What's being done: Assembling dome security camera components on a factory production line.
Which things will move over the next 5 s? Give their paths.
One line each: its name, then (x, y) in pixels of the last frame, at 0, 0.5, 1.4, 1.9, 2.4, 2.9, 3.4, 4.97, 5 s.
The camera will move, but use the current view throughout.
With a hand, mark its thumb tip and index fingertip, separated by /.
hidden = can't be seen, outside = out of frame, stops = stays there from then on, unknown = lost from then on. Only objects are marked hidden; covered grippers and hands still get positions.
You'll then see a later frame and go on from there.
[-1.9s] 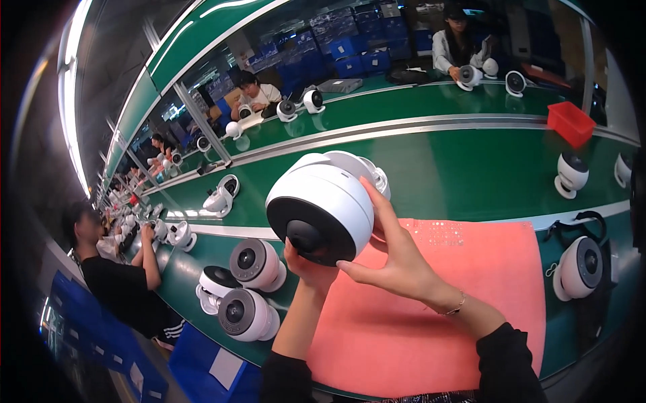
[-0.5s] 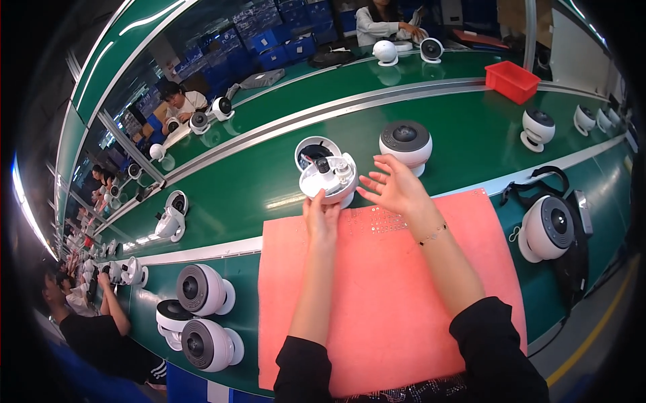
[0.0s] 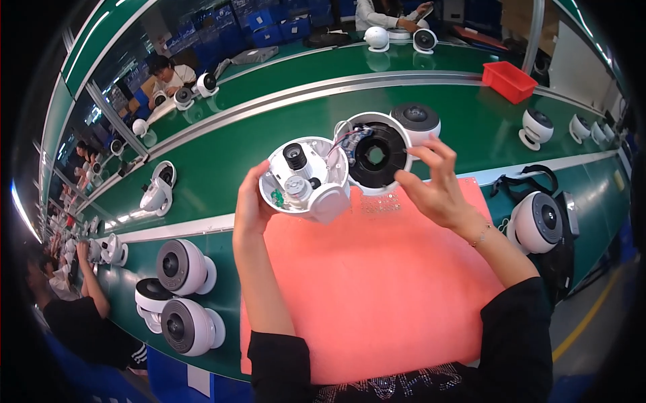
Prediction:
white dome camera with black face: (315, 177) (364, 313) (340, 325) (341, 319) (329, 323) (340, 322) (292, 276) (382, 134) (382, 134)
white dome camera with black face: (158, 191) (158, 191) (158, 191) (158, 191) (158, 191) (158, 191) (158, 191) (226, 169) (227, 167)
left hand: (263, 160)/(286, 161) (395, 290)/(399, 290) (347, 359)/(318, 334) (336, 342)/(309, 348) (333, 341)/(304, 347) (333, 341)/(328, 313) (298, 307)/(270, 256) (219, 174)/(207, 185) (222, 173)/(207, 183)
right hand: (414, 181)/(399, 179) (414, 318)/(409, 278) (353, 305)/(377, 289) (348, 278)/(372, 269) (369, 338)/(329, 330) (359, 314)/(343, 273) (308, 291)/(301, 219) (312, 243)/(304, 209) (312, 253)/(304, 221)

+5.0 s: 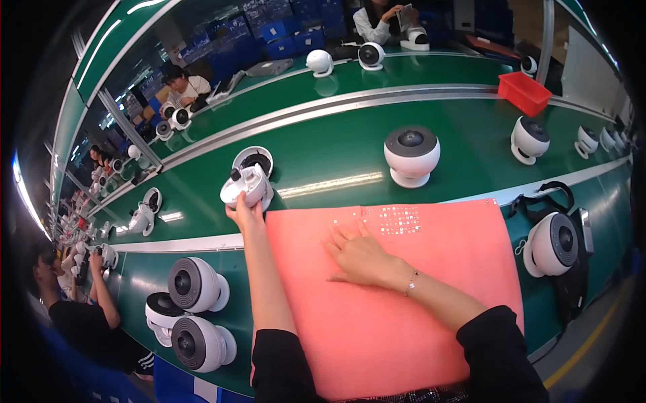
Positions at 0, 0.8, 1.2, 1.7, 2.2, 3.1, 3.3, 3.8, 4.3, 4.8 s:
white dome camera with black face: (247, 183) (314, 195) (329, 233) (365, 325) (358, 324) (354, 322) (352, 321) (342, 306) (245, 265) (276, 205)
left hand: (242, 189)/(227, 198) (277, 169)/(301, 181) (305, 185)/(323, 191) (394, 255)/(403, 257) (357, 351)/(336, 328) (350, 339)/(322, 334) (347, 337)/(316, 335) (357, 343)/(315, 288) (238, 298)/(241, 251) (244, 214)/(273, 198)
right hand: (334, 274)/(326, 241) (429, 222)/(404, 218) (456, 254)/(463, 257) (414, 323)/(396, 287) (389, 320)/(385, 290) (386, 343)/(355, 320) (378, 349)/(345, 311) (366, 333)/(359, 263) (288, 313)/(286, 201) (293, 227)/(307, 171)

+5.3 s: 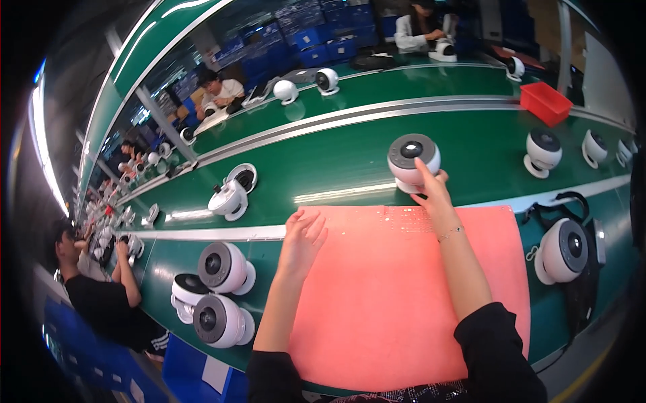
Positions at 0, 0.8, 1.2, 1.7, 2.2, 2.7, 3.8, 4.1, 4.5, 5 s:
white dome camera with black face: (414, 161) (414, 167) (473, 175) stops
white dome camera with black face: (225, 268) (220, 264) (224, 258) (206, 262) stops
white dome camera with black face: (222, 321) (222, 321) (222, 321) (220, 319) (282, 317) (341, 309) (329, 340) (307, 333) (308, 342) (298, 335)
left hand: (307, 218)/(306, 211) (221, 263)/(231, 262) (232, 259)/(238, 258) (237, 330)/(189, 328) (271, 346)/(234, 299) (348, 358)/(282, 298) (306, 359)/(303, 354) (296, 348)/(293, 339) (294, 348)/(293, 336) (283, 346)/(291, 332)
right hand: (416, 161)/(436, 170) (403, 150)/(424, 127) (386, 162)/(404, 134) (322, 229)/(322, 186) (287, 345)/(253, 271) (355, 347)/(304, 284) (315, 330)/(305, 308) (266, 326)/(236, 315) (264, 398)/(259, 387) (277, 390)/(282, 381)

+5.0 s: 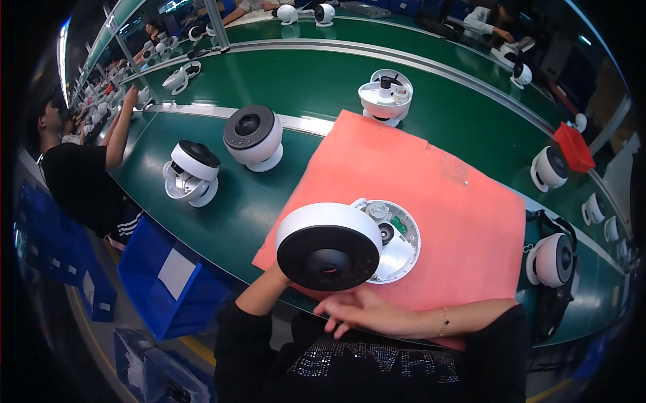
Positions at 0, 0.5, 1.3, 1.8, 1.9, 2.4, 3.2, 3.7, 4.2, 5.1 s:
white dome camera with black face: (349, 245) (353, 259) (387, 259) (376, 255) (377, 254) (367, 247) (379, 246) (380, 246) (372, 242) (382, 217)
left hand: (350, 254)/(359, 239) (358, 258)/(368, 222) (358, 270)/(361, 266) (357, 257)/(353, 213) (345, 265)/(345, 224) (371, 290)/(345, 269) (359, 267)/(320, 267) (362, 261)/(319, 268) (358, 257)/(317, 267) (377, 261)/(345, 185)
right hand: (327, 309)/(315, 298) (359, 308)/(348, 290) (417, 294)/(413, 263) (381, 272)/(363, 242) (386, 275)/(364, 246) (378, 275)/(309, 226) (386, 213)/(406, 208) (388, 214)/(401, 207) (386, 288)/(355, 218) (405, 242)/(397, 177)

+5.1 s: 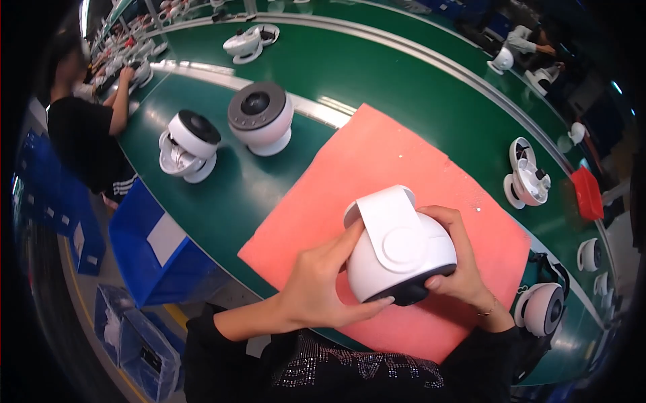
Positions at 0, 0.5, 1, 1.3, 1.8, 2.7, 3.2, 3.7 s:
white dome camera with black face: (400, 247) (340, 105) (333, 91) (339, 86) (347, 59) (381, 84) (331, 112) (296, 141)
white dome camera with black face: (527, 176) (527, 176) (527, 176) (527, 176) (527, 176) (527, 176) (547, 197) (509, 145)
left hand: (386, 298)/(370, 212) (267, 145)/(307, 102) (280, 100)/(315, 87) (282, 98)/(317, 79) (296, 87)/(327, 60) (364, 86)/(368, 80) (316, 108)/(332, 110) (278, 145)/(293, 145)
right hand: (420, 288)/(426, 209) (330, 198)/(385, 93) (320, 144)/(370, 88) (328, 137)/(381, 81) (337, 117)/(379, 85) (416, 107)/(404, 107) (548, 206)/(542, 202) (523, 168)/(517, 163)

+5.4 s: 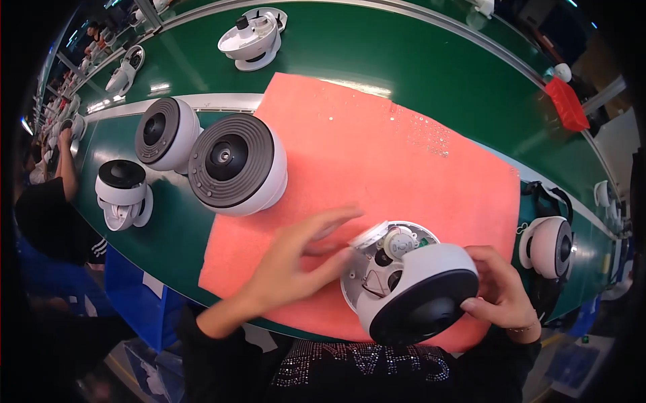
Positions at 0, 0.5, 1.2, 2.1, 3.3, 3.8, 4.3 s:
white dome camera with black face: (406, 280) (404, 282) (399, 277) (403, 276) (394, 273) (405, 249) (563, 260)
left hand: (344, 257)/(354, 209) (356, 341)/(351, 296) (364, 309)/(321, 291) (365, 305)/(329, 290) (371, 300)/(331, 281) (380, 306)/(359, 213) (329, 240)/(321, 147)
right hand: (457, 308)/(459, 251) (452, 320)/(457, 267) (429, 263)/(461, 254) (426, 285)/(424, 229) (407, 320)/(390, 280) (420, 294)/(431, 218) (412, 276)/(453, 116)

